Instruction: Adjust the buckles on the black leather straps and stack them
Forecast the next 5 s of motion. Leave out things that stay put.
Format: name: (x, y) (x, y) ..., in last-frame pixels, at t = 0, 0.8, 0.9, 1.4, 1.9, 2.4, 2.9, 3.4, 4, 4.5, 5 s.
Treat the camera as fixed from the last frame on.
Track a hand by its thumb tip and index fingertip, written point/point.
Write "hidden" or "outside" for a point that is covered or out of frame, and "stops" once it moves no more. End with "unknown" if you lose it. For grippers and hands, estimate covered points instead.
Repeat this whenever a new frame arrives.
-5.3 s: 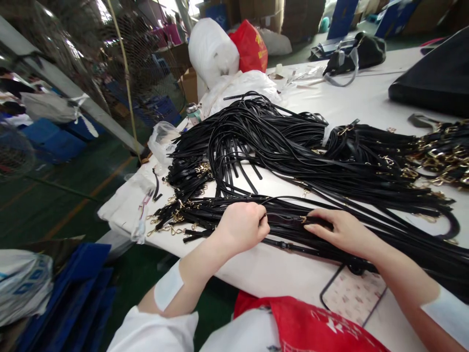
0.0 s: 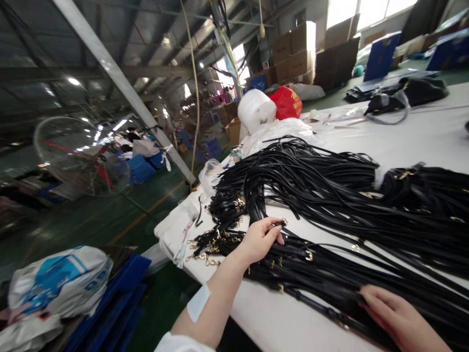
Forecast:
black leather strap with gold buckle: (281, 224) (349, 270) (351, 272) (368, 304) (429, 318) (416, 311) (414, 310) (419, 317) (428, 328) (432, 330) (425, 322)
left hand: (282, 228)/(284, 224) (341, 267)/(353, 272) (345, 268)/(349, 274) (379, 312)/(368, 313) (416, 318)/(405, 314) (408, 309)/(408, 319) (409, 312)/(402, 318) (413, 324)/(406, 313) (439, 345)/(426, 327) (439, 349)/(425, 330) (436, 341)/(421, 317)
right hand: (360, 295)/(366, 311) (371, 283)/(384, 309) (372, 285)/(385, 311) (363, 315)/(353, 282) outside/(463, 319) outside outside/(457, 322) outside (468, 329)/outside (452, 334)/(447, 348) (453, 339)/(453, 351)

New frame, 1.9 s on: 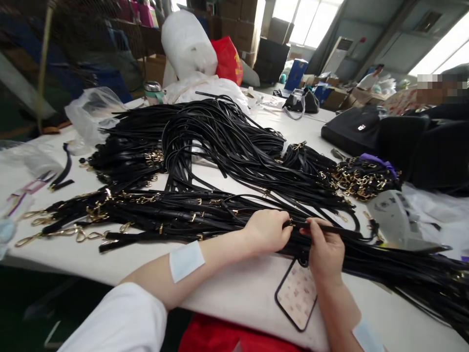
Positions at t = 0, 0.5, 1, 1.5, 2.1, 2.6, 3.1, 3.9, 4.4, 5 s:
left hand: (290, 227)/(284, 227) (287, 223)/(285, 230) (287, 224)/(282, 230) (287, 231)/(285, 227) (297, 236)/(293, 230) (296, 239)/(292, 232) (297, 235)/(292, 225) (296, 242)/(293, 235) (296, 237)/(291, 229) (293, 241)/(291, 235)
right hand: (313, 221)/(307, 220) (323, 220)/(311, 221) (314, 224)/(305, 222) (321, 223)/(314, 210) (309, 223)/(308, 239) (303, 229)/(299, 237) (303, 230)/(302, 237) (297, 232)/(294, 240) (303, 230)/(303, 237) (296, 238)/(297, 232)

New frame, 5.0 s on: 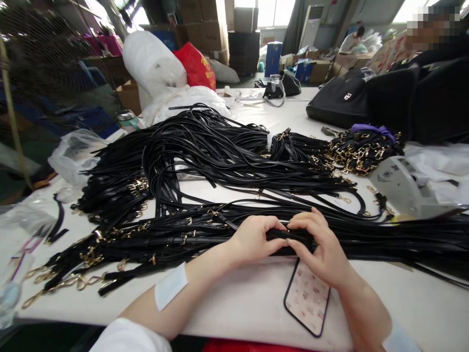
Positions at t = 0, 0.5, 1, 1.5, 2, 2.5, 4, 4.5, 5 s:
black leather strap with gold buckle: (284, 234) (284, 231) (275, 228) (276, 227) (278, 236) (285, 238) (283, 240) (284, 234) (283, 238)
left hand: (288, 243)/(286, 236) (285, 228)/(268, 238) (269, 217)/(258, 231) (271, 245)/(269, 231) (273, 244)/(273, 236) (286, 250)/(285, 239) (291, 249)/(293, 239) (286, 240)/(286, 230) (292, 248)/(286, 238)
right hand: (290, 239)/(290, 233) (287, 236)/(288, 232) (293, 237)/(297, 232) (292, 240)/(282, 229) (292, 234)/(294, 250) (293, 240)/(294, 255) (290, 241)/(291, 257) (294, 239)/(286, 243) (292, 239)/(293, 254)

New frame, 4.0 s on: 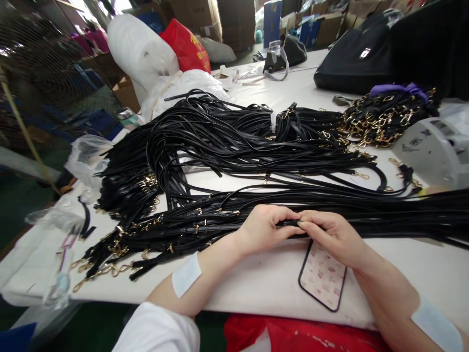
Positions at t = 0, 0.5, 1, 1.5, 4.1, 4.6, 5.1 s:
black leather strap with gold buckle: (295, 223) (295, 217) (294, 221) (295, 224) (206, 216) stops
left hand: (304, 232)/(305, 221) (297, 224)/(297, 213) (304, 231)/(297, 222) (303, 232)/(300, 224) unknown
right hand: (302, 224)/(304, 239) (306, 222)/(297, 226) (304, 222)/(306, 236) (303, 226)/(308, 241) (335, 180)/(332, 180) (328, 175)/(325, 177) (310, 146)/(310, 148)

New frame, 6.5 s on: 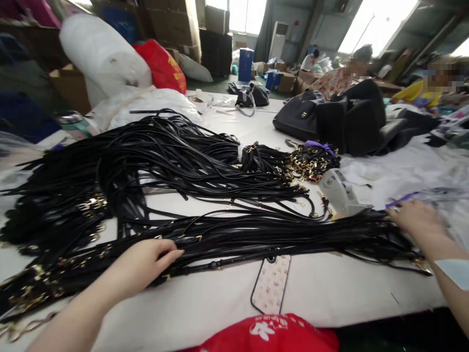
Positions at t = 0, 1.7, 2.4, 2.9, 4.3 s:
black leather strap with gold buckle: hidden (90, 206) (204, 225) (209, 223) (234, 239)
left hand: (181, 254)/(171, 271) (91, 208)/(95, 209) (193, 223)/(203, 234) (198, 217)/(203, 232) (227, 241)/(228, 245)
right hand: (374, 202)/(389, 210) (218, 250)/(219, 254) (222, 230)/(222, 242) (224, 229)/(223, 239) (254, 225)/(250, 226)

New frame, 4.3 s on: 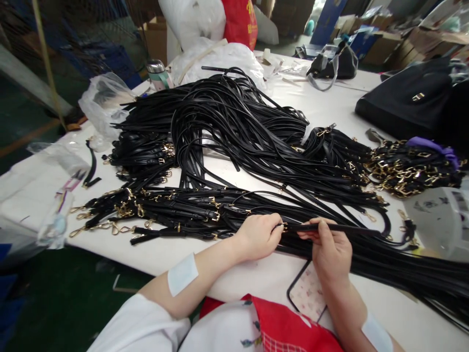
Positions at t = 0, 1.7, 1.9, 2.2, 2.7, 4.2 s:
black leather strap with gold buckle: (289, 228) (290, 228) (291, 228) (292, 228) (293, 234) (287, 238)
left hand: (281, 227)/(279, 230) (281, 234)/(280, 230) (288, 238)/(284, 234) (291, 237)/(286, 233) (294, 242)/(292, 235) (295, 247)/(289, 239)
right hand: (320, 222)/(311, 222) (320, 234)/(311, 214) (324, 229)/(304, 223) (306, 224)/(304, 237) (305, 236)/(302, 244) (297, 238)/(295, 247)

